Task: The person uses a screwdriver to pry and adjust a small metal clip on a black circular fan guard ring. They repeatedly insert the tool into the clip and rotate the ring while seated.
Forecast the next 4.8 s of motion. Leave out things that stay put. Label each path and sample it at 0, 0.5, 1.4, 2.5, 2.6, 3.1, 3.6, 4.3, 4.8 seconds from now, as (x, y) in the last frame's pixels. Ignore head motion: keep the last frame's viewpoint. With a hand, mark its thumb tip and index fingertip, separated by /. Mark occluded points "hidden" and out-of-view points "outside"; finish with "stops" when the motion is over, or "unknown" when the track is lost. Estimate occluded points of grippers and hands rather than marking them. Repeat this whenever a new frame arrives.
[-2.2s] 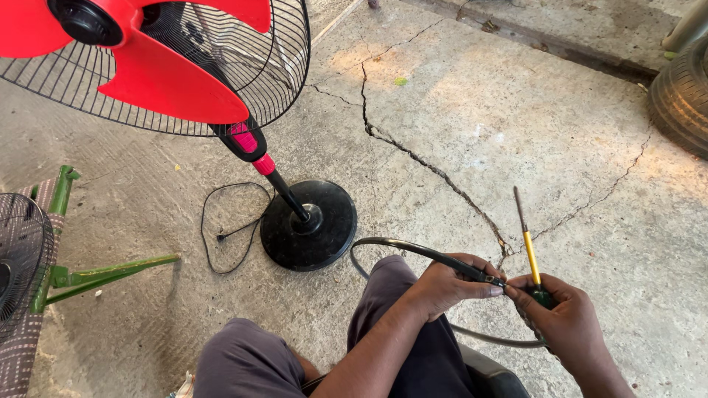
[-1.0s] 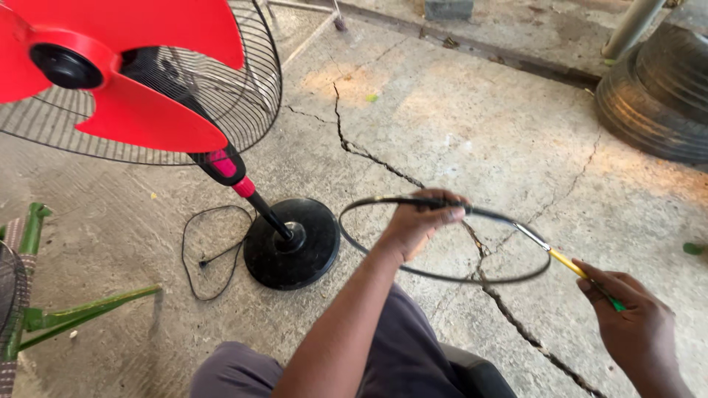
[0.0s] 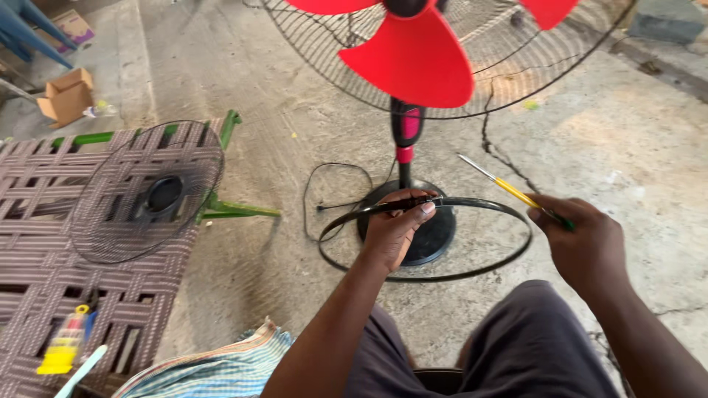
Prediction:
black fan guard ring: (425, 239) (417, 225) (411, 223) (416, 222) (414, 223) (407, 219) (408, 220) (406, 220) (382, 216)
yellow and green screwdriver: (514, 191) (500, 181) (492, 184) (490, 186) (490, 186) (489, 186) (489, 186) (487, 187) (485, 197)
left hand: (429, 207)/(427, 197) (413, 194)/(410, 184) (393, 185)/(393, 173) (397, 186)/(395, 176) (397, 187)/(396, 177) (397, 186)/(397, 176) (397, 186)/(395, 176) (396, 186)/(395, 176) (401, 194)/(400, 180)
right hand: (533, 215)/(534, 198) (508, 202)/(510, 188) (522, 192)/(514, 181) (515, 193)/(509, 184) (516, 193)/(509, 184) (515, 192)/(507, 183) (517, 193)/(509, 182) (514, 193)/(507, 183) (520, 213)/(503, 193)

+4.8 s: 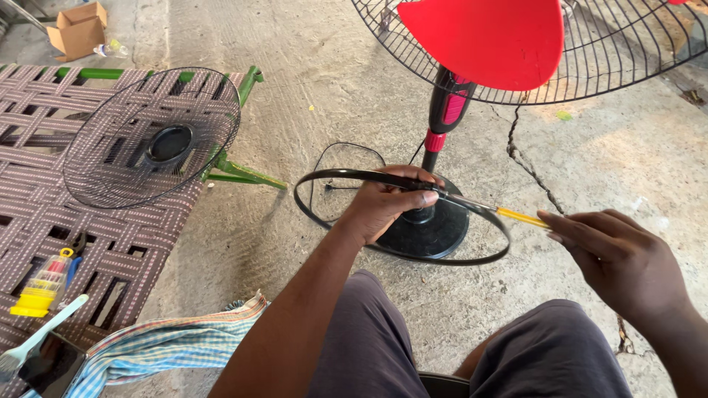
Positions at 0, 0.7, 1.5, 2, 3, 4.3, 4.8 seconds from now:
black fan guard ring: (403, 217) (404, 228) (404, 220) (420, 225) (417, 231) (398, 228) (400, 221)
left hand: (428, 197)/(430, 181) (430, 206)/(434, 185) (428, 204)/(435, 188) (420, 201)/(425, 186) (412, 185)/(425, 181) (422, 194)/(431, 182) (433, 202)/(437, 188)
right hand: (556, 241)/(542, 216) (558, 246)/(552, 218) (567, 239)/(562, 215) (569, 231)/(563, 209) (565, 231)/(563, 210) (563, 233)/(563, 213) (559, 235)/(559, 216)

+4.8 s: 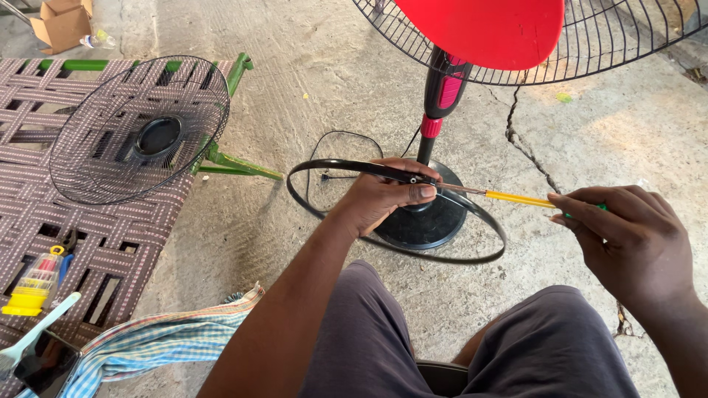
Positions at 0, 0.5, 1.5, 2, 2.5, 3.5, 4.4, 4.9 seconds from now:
black fan guard ring: (396, 211) (391, 219) (390, 222) (399, 225) (411, 241) (408, 245) (371, 231) (411, 256)
yellow and green screwdriver: (520, 199) (512, 208) (518, 219) (539, 185) (460, 181) (461, 157) (494, 163) (508, 204)
left hand: (429, 191)/(434, 177) (428, 189)/(432, 178) (429, 192)/(434, 183) (449, 207)/(450, 197) (477, 236)/(477, 223) (484, 226)/(480, 217) (481, 228)/(471, 216) (464, 240)/(470, 233)
right hand: (559, 221)/(559, 202) (545, 233)/(541, 210) (539, 246)/(549, 232) (524, 226)/(537, 225) (470, 224)/(479, 213) (466, 199)/(476, 201) (485, 207)/(490, 203) (487, 238)/(482, 233)

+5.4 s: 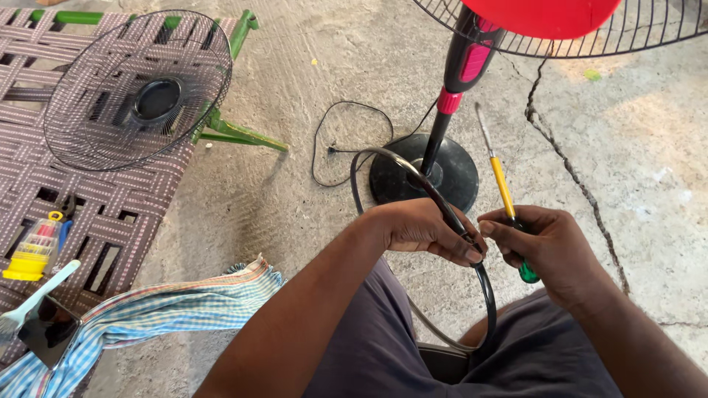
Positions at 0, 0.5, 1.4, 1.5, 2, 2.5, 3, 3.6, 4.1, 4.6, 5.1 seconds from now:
black fan guard ring: (423, 250) (418, 246) (414, 242) (415, 243) (410, 242) (396, 231) (397, 233) (442, 222) (455, 208) (451, 210) (437, 170)
yellow and green screwdriver: (503, 190) (495, 198) (460, 205) (460, 204) (462, 203) (469, 195) (470, 201) (511, 183) (536, 173) stops
left hand: (474, 254)/(481, 250) (486, 257)/(489, 248) (485, 264)/(492, 251) (485, 266)/(492, 251) (486, 265)/(489, 251) (486, 263)/(484, 250) (486, 259)/(489, 244) (503, 231)/(509, 231) (495, 206)/(509, 224) (492, 203)/(504, 228) (495, 207)/(509, 223)
right hand: (489, 230)/(481, 226) (489, 235)/(482, 231) (481, 248)/(493, 237) (482, 248)/(492, 238) (488, 245)/(484, 235) (480, 241)/(488, 236) (486, 241)/(496, 237) (510, 224)/(514, 220) (516, 212)/(521, 212) (510, 215)/(514, 212) (510, 216)/(513, 210)

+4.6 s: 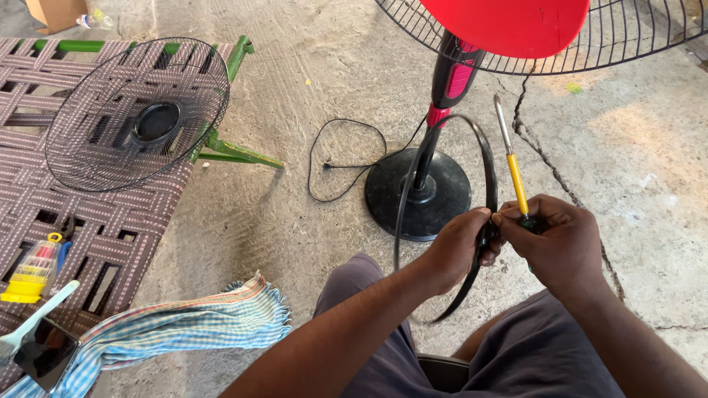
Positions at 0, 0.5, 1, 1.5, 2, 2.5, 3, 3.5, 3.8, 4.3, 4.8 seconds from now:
black fan guard ring: (445, 218) (430, 179) (437, 185) (429, 177) (417, 170) (416, 160) (417, 160) (423, 171) (421, 171) (429, 172) (426, 177)
left hand: (484, 210)/(497, 234) (487, 213)/(501, 228) (493, 221)/(511, 227) (490, 222)/(496, 233) (486, 216)/(495, 222) (495, 219)/(499, 221) (495, 223)/(497, 223) (489, 220)/(495, 224) stops

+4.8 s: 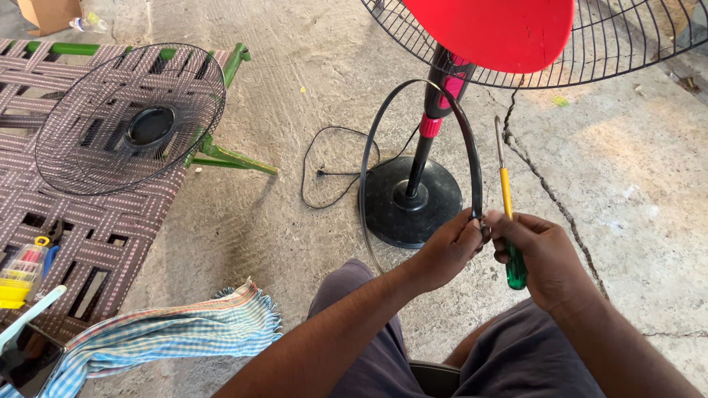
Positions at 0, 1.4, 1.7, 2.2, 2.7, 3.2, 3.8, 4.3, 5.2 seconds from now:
black fan guard ring: (420, 184) (424, 179) (422, 174) (331, 128) (290, 103) (294, 110) (292, 112) stops
yellow and green screwdriver: (507, 199) (505, 203) (508, 199) (419, 126) (375, 94) (375, 95) (369, 91) (371, 87) (366, 85)
left hand: (480, 223)/(491, 229) (484, 228)/(493, 235) (481, 223)/(490, 229) (390, 156)/(408, 159) (349, 129)/(364, 125) (350, 124)/(362, 132) (348, 126)/(362, 127) (341, 120)/(357, 130) (345, 124)/(359, 126)
right hand: (491, 219)/(486, 227) (489, 230)/(488, 233) (485, 226)/(484, 227) (400, 160)/(400, 165) (354, 126)/(351, 118) (361, 112)/(355, 119) (349, 123)/(349, 121) (357, 108)/(353, 116) (342, 118)/(347, 123)

